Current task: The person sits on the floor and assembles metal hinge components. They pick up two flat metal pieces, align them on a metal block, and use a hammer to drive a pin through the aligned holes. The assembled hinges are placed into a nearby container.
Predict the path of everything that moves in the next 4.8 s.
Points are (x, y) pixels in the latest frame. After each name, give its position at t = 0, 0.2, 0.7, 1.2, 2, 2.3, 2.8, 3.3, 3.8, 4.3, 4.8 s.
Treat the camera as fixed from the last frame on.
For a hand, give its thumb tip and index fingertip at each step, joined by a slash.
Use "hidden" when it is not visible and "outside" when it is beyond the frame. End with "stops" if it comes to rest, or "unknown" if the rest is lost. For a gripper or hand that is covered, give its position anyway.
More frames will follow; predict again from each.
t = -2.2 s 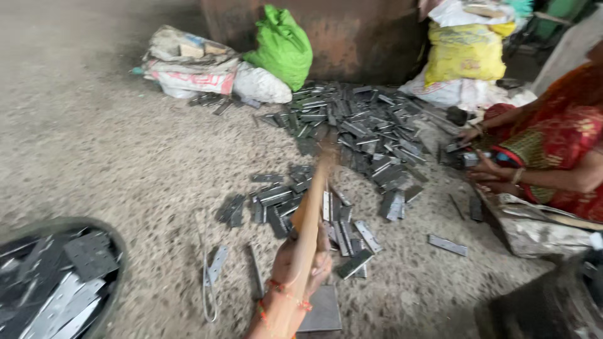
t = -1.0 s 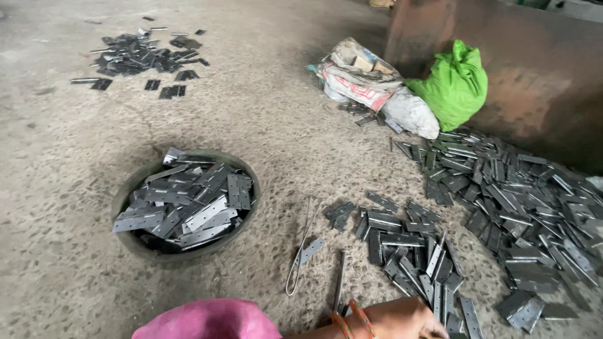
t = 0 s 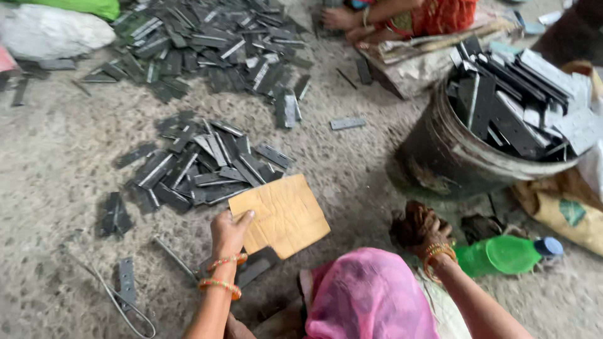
brown cardboard piece: (280, 215) (314, 199) (374, 209) (367, 210) stops
brown rag: hidden (411, 230) (412, 228) (426, 195) (397, 198) (379, 204) stops
stack of steel hinges: hidden hidden hidden hidden hidden hidden hidden hidden (214, 211) (215, 212) (284, 210)
left hand: (253, 213)/(248, 211) (286, 201)/(282, 200) (347, 229)/(344, 221) (282, 250)/(285, 246) (253, 241)/(252, 239) (225, 244)/(227, 241) (226, 247)/(224, 243) (227, 192)/(209, 187) (208, 217)/(208, 224) (209, 217)/(204, 217) (250, 186)/(253, 179)

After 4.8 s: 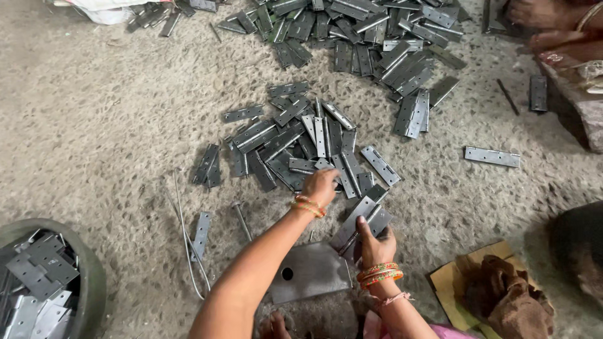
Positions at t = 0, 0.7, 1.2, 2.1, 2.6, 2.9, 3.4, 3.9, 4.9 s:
stack of steel hinges: (361, 226) (369, 227) (361, 231) (377, 223) (391, 210) (399, 210) (393, 211) (354, 228) (362, 230)
steel hinge: hidden hidden hidden (301, 217) (271, 215) (281, 242) (308, 244) hidden hidden
left hand: (333, 183)/(339, 177) (324, 183)/(322, 186) (328, 174)/(324, 174) (291, 211)/(290, 213) (280, 228)/(273, 220) (291, 245)/(288, 239) (310, 248)/(303, 248) (311, 189)/(307, 185) (239, 156)/(232, 153)
right hand: (362, 219)/(371, 221) (372, 222)/(384, 219) (371, 218)/(370, 215) (384, 216)/(389, 216) (401, 204)/(402, 202) (409, 203)/(411, 201) (402, 204)/(406, 202) (361, 213)/(354, 210) (362, 222)/(365, 220)

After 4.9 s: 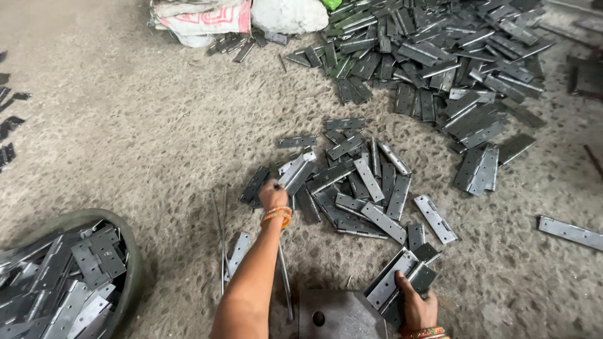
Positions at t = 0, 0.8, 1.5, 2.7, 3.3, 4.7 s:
stack of steel hinges: (399, 282) (424, 263) (388, 258) outside hidden hidden
left hand: (282, 180)/(277, 176) (342, 276)/(343, 275) (354, 250)/(352, 246) outside (289, 184)/(279, 186) (344, 317)/(358, 303)
right hand: (401, 274)/(404, 272) (429, 254)/(432, 255) (426, 252)/(401, 247) (420, 252)/(415, 252) (415, 263)/(407, 261) (442, 259)/(429, 255)

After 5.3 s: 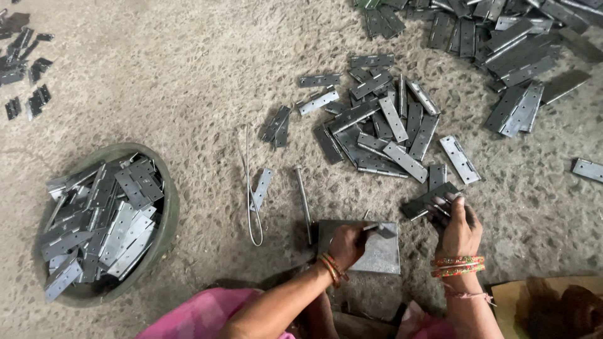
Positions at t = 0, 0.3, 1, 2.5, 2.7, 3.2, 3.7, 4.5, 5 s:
stack of steel hinges: (379, 231) (374, 235) (419, 219) (406, 226) (406, 227) (408, 221) (404, 216) (365, 228) (374, 214)
steel hinge: hidden hidden hidden hidden hidden (332, 185) (329, 218) (358, 221) hidden
left hand: (368, 230)/(375, 223) (360, 235)/(371, 223) (393, 168)/(400, 159) (365, 149)/(369, 136) (365, 166)/(361, 147) (337, 189)/(334, 191) (322, 240)/(317, 228) (354, 220)/(354, 219) (367, 236)/(348, 208)
right hand: (463, 198)/(448, 196) (460, 199)/(443, 197) (431, 210)/(430, 214) (415, 212)/(414, 216) (418, 212)/(416, 214) (420, 208)/(420, 210) (414, 204)/(414, 204) (378, 208)/(372, 207) (380, 214)/(375, 199)

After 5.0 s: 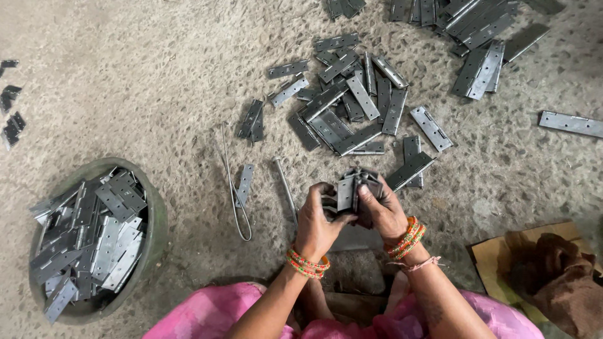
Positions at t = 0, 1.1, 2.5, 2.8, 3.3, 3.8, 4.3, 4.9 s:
stack of steel hinges: (356, 193) (314, 222) hidden hidden hidden hidden hidden hidden
stack of steel hinges: hidden hidden (324, 171) (277, 172) (349, 209) (378, 194) (400, 188) (395, 188)
dark steel hinge: (358, 139) (358, 139) (358, 139) (358, 139) (358, 139) (358, 139) (369, 148) (320, 194)
left hand: (352, 215)/(330, 191) (298, 207)/(297, 206) (325, 177)/(321, 175) (294, 192)/(285, 186) (343, 228)/(335, 219) (343, 182)/(344, 183) (347, 161)/(349, 154) (314, 223)/(304, 203)
right hand: (362, 192)/(357, 178) (456, 165)/(444, 164) (432, 167)/(422, 166) (406, 172)/(400, 172) (349, 204)/(353, 208) (390, 184)/(389, 183) (403, 176)/(410, 172) (395, 181)/(401, 178)

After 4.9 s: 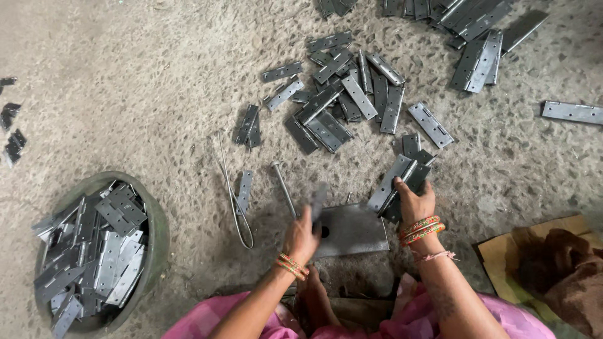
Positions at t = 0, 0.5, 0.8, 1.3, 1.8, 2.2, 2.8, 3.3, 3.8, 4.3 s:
stack of steel hinges: (398, 186) (358, 204) (361, 195) (364, 192) (364, 206) (361, 216) (364, 211) (364, 222) (362, 226) (362, 214)
left hand: (318, 225)/(307, 206) (353, 229)/(347, 218) (361, 218)/(353, 209) (361, 217)/(358, 210) (327, 203)/(327, 200) (321, 228)/(310, 219) (360, 244)/(354, 233) (356, 247)/(352, 240) (349, 238)/(347, 230) (339, 222)/(339, 220)
right hand: (397, 179)/(403, 176) (360, 191)/(368, 193) (360, 194)/(363, 190) (364, 191)/(364, 188) (368, 197)/(374, 189) (366, 209)/(372, 195) (366, 215)/(373, 204) (371, 232)/(370, 220) (376, 234)/(372, 231) (380, 216)/(378, 206)

